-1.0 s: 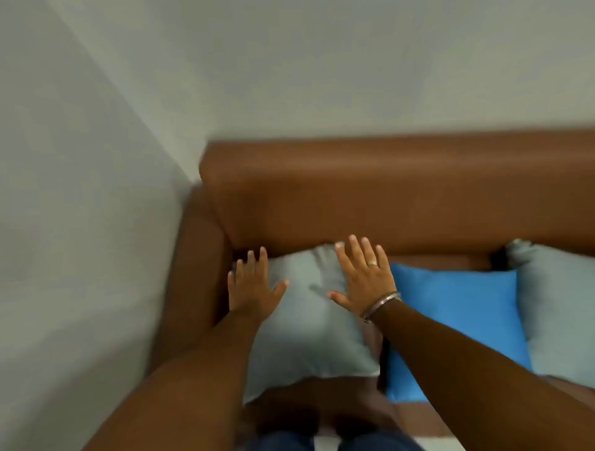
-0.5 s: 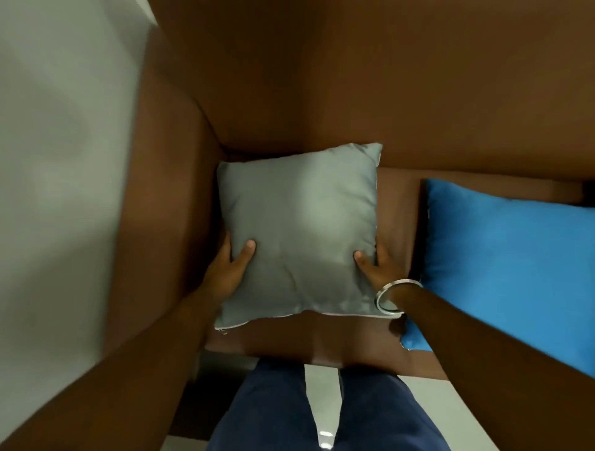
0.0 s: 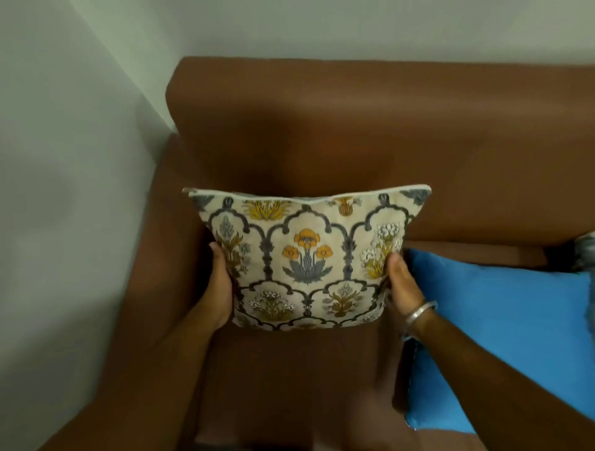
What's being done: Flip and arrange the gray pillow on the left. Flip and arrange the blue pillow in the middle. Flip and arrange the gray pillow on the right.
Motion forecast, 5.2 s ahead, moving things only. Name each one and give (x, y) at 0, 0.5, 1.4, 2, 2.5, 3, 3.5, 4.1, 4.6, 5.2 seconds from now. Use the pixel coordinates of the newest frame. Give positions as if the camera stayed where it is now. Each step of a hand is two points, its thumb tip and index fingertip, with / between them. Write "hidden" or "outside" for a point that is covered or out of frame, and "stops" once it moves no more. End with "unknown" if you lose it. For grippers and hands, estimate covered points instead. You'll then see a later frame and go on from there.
gray pillow with cream floral side: (307, 260) (317, 252) (287, 255) stops
blue pillow with fan-patterned side: (507, 344) (507, 344) (507, 344) (527, 364) (513, 276) (504, 258) (505, 258) (484, 255) stops
gray pillow with cream floral side: (587, 256) (587, 256) (587, 256) (587, 256) (587, 256) (587, 256) (587, 256) (587, 256) outside outside
left hand: (219, 239)/(252, 240) (275, 263)/(256, 235) (391, 306)/(392, 267) (466, 314)/(458, 316) (431, 251)/(443, 294) (451, 251)/(422, 257) (467, 230)/(465, 189) outside/(582, 299) outside outside
right hand: (389, 251)/(375, 245) (349, 281)/(367, 248) (456, 303)/(477, 269) (585, 333)/(566, 331) outside/(557, 255) outside (567, 232)/(571, 190) outside outside outside

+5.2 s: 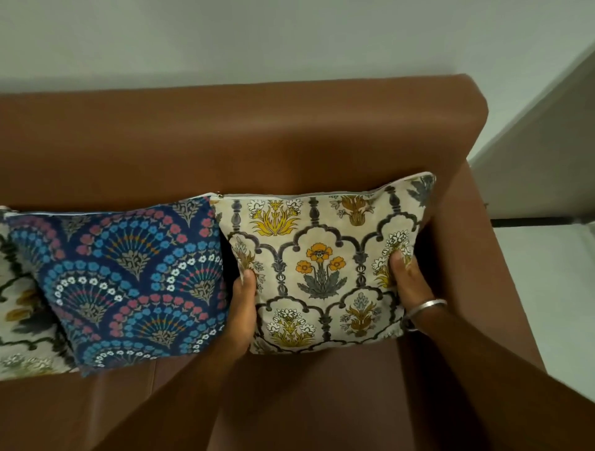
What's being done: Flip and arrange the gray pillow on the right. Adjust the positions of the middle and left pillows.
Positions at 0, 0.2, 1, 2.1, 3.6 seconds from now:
gray pillow with cream floral side: (23, 312) (23, 312) (23, 312) (23, 312) (35, 284)
blue pillow with fan-patterned side: (130, 284) (130, 284) (130, 284) (118, 286) outside
gray pillow with cream floral side: (323, 270) (322, 268) (322, 264) (308, 260) hidden
left hand: (247, 268)/(249, 265) (284, 293)/(251, 258) (239, 269)/(265, 269) (11, 288)/(50, 293) outside
right hand: (392, 249)/(391, 236) (360, 300)/(380, 253) (394, 258)/(394, 244) (171, 278)/(216, 258) outside

